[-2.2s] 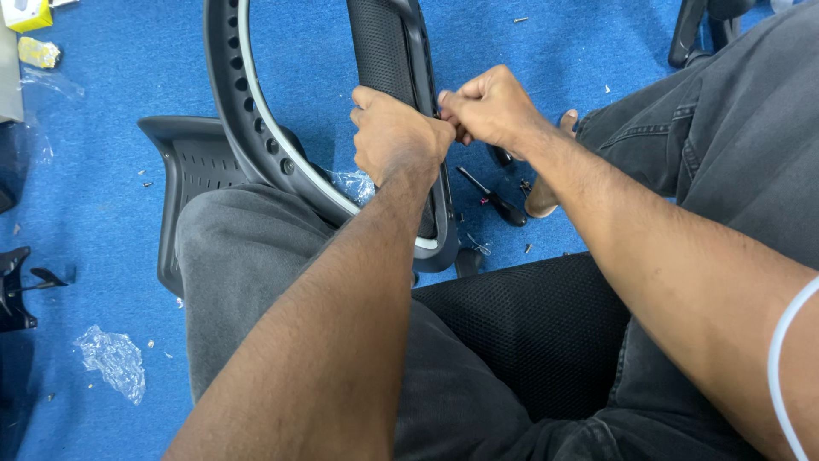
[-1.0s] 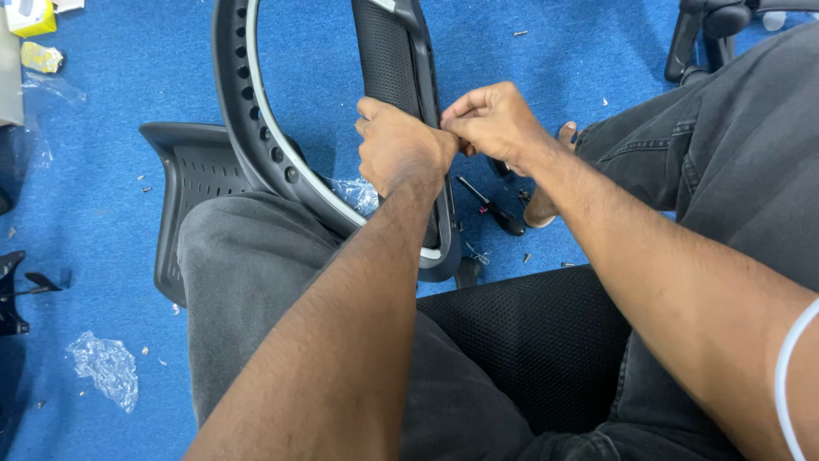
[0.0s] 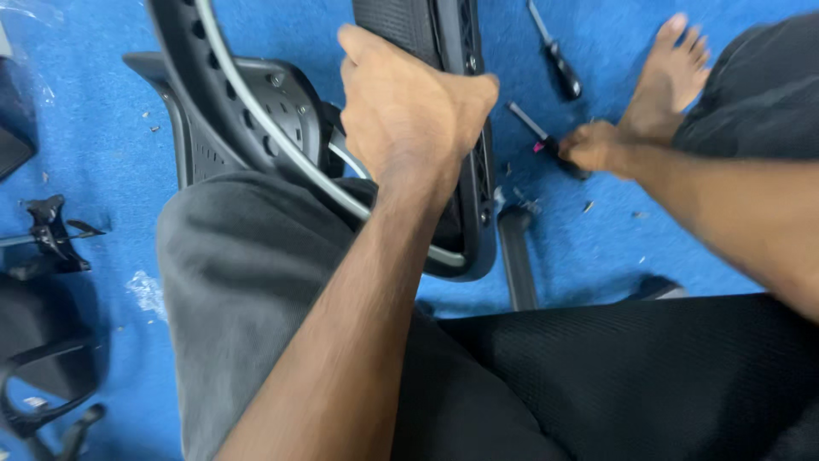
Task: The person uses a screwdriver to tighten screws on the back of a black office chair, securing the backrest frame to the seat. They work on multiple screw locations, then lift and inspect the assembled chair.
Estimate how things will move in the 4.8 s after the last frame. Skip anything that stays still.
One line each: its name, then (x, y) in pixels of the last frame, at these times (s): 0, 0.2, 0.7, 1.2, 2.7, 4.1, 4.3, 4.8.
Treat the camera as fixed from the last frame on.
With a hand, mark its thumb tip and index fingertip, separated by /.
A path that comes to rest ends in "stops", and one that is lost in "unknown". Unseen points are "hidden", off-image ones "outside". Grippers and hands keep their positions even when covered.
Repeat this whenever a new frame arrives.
black chair seat with loop armrest: (403, 45) (410, 68) (416, 101) (400, 70) stops
large black-handled screwdriver: (554, 54) (554, 54) (519, 69) outside hidden hidden hidden hidden
black-handled screwdriver: (550, 143) (551, 138) (548, 147) (542, 170) stops
left hand: (472, 83)/(372, 50) (482, 85)/(369, 48) (483, 90)/(392, 61) (436, 93)/(319, 73) (434, 93)/(325, 76) stops
right hand: (565, 156)/(572, 155) (555, 165)/(558, 158) (566, 93)/(573, 98) outside outside/(571, 20) (582, 14)/(597, 29) outside outside

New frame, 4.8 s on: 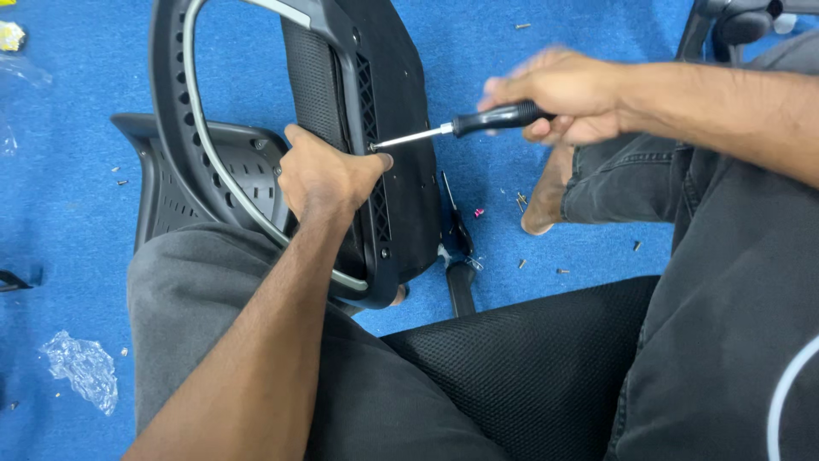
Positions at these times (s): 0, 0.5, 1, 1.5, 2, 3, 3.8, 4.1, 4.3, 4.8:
large black-handled screwdriver: (468, 124) (473, 128) (466, 105) (465, 104) (468, 91) (467, 102) (464, 126) (471, 118) (477, 130) (471, 135)
right hand: (492, 98)/(490, 105) (487, 112)/(486, 101) (490, 93)/(496, 84) (495, 74)/(505, 76) (502, 60)/(510, 67) (496, 90)/(495, 84) (480, 111)/(488, 106) (488, 113)/(492, 110) (480, 117)/(492, 142) (485, 129)/(500, 147)

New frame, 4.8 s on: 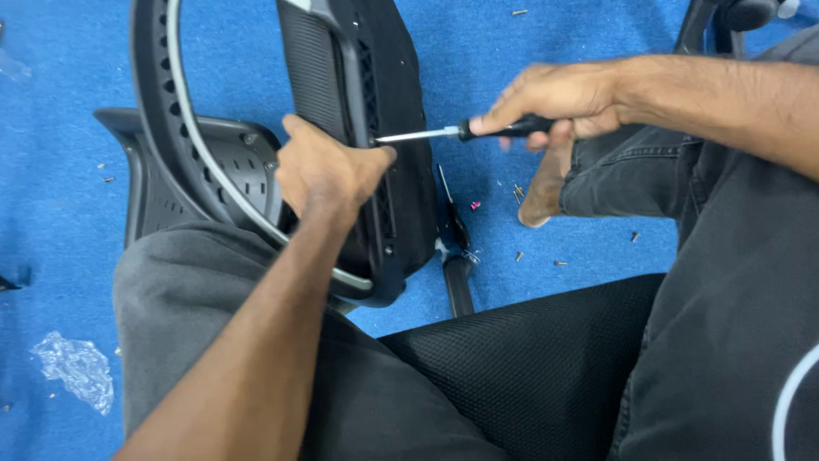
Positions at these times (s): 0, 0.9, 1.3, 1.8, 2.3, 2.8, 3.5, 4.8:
right hand: (483, 123)/(498, 142) (473, 133)/(489, 161) (478, 119)/(490, 127) (478, 120)/(489, 139) (478, 136)/(492, 148) (477, 144)/(482, 162) (469, 127)/(485, 157) (471, 137)/(481, 134)

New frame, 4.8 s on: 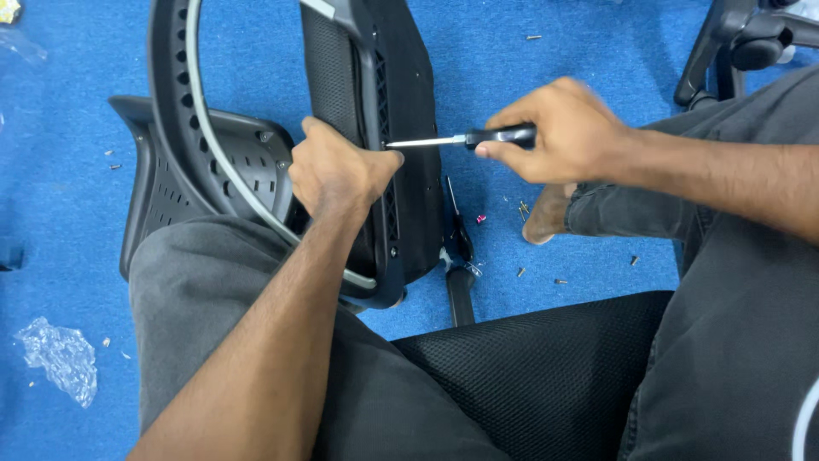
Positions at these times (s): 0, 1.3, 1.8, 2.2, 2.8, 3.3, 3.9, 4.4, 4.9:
black chair seat with loop armrest: (374, 138) (368, 135) (370, 136) (366, 134) (363, 122) (348, 132) (340, 75) (351, 93) (338, 62)
large black-handled screwdriver: (476, 138) (469, 141) (475, 128) (478, 143) (562, 128) (551, 119) (561, 105) (521, 107) (455, 102)
left hand: (392, 156)/(322, 137) (386, 154)/(319, 134) (383, 157)/(319, 133) (383, 161)/(319, 139) (404, 171)/(288, 168) (374, 92)/(262, 85) (367, 78)/(281, 66) (382, 150)/(277, 119) (290, 51)/(258, 62)
right hand: (484, 145)/(492, 144) (479, 149)/(483, 150) (478, 148)/(490, 148) (475, 132)/(498, 165) (542, 125)/(570, 153) (538, 127)/(561, 155) (548, 112)/(565, 144) (531, 125)/(527, 133) (468, 116)/(458, 96)

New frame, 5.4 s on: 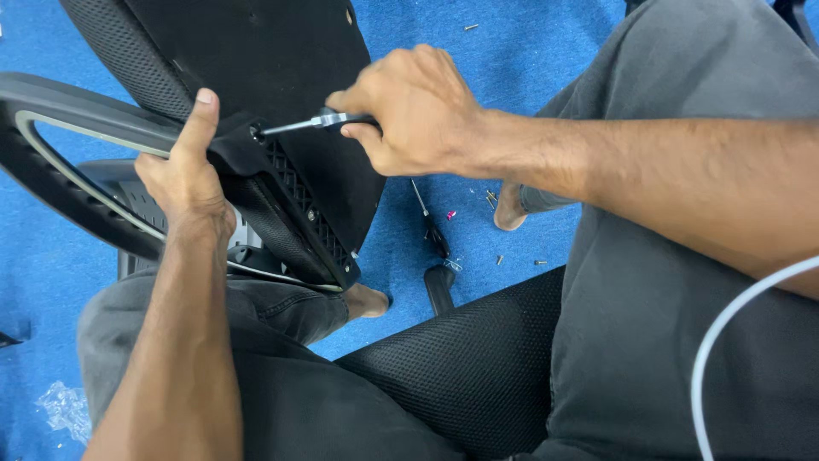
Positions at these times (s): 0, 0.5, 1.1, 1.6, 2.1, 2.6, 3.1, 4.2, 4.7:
large black-handled screwdriver: (333, 120) (329, 117) (342, 134) (350, 137) (350, 131) (349, 132) (347, 128) (358, 123) (349, 117)
left hand: (210, 103)/(186, 116) (202, 107)/(192, 113) (204, 105)/(185, 118) (209, 108)/(182, 127) (215, 110)/(188, 127) (217, 111)/(187, 130) (213, 114)/(186, 130) (173, 112)/(177, 99) (168, 118)/(158, 114)
right hand: (348, 127)/(340, 107) (358, 141)/(375, 137) (362, 137)/(378, 143) (360, 117)/(379, 140) (364, 101)/(384, 121) (371, 122)/(393, 119) (375, 132)/(393, 130) (387, 133)/(396, 120) (375, 117)/(382, 111)

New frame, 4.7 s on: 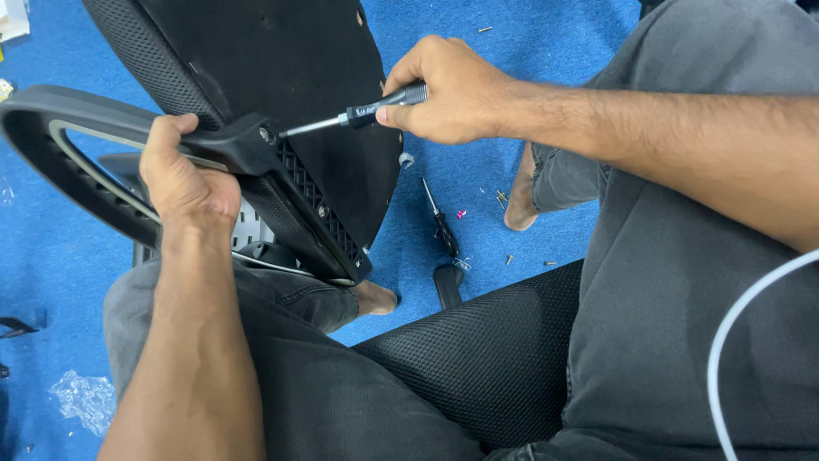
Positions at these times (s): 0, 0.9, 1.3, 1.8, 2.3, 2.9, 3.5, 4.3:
black chair seat with loop armrest: (271, 105) (266, 103) (266, 105) (266, 106) (264, 106) (263, 109) (255, 113) (248, 114)
large black-handled screwdriver: (361, 117) (345, 118) (343, 119) (343, 117) (341, 116) (338, 120) (348, 148) (372, 155)
left hand: (188, 119)/(178, 116) (182, 116)/(177, 119) (187, 118)/(181, 122) (182, 115)/(175, 119) (183, 117)/(177, 122) (177, 110)/(177, 112) (164, 94)/(184, 109) (196, 128)/(194, 135)
right hand: (386, 116)/(393, 110) (372, 119)/(378, 110) (370, 121)/(379, 113) (368, 120)/(377, 111) (367, 117)/(376, 109) (363, 121)/(368, 108) (363, 145)/(375, 145) (391, 166)/(401, 159)

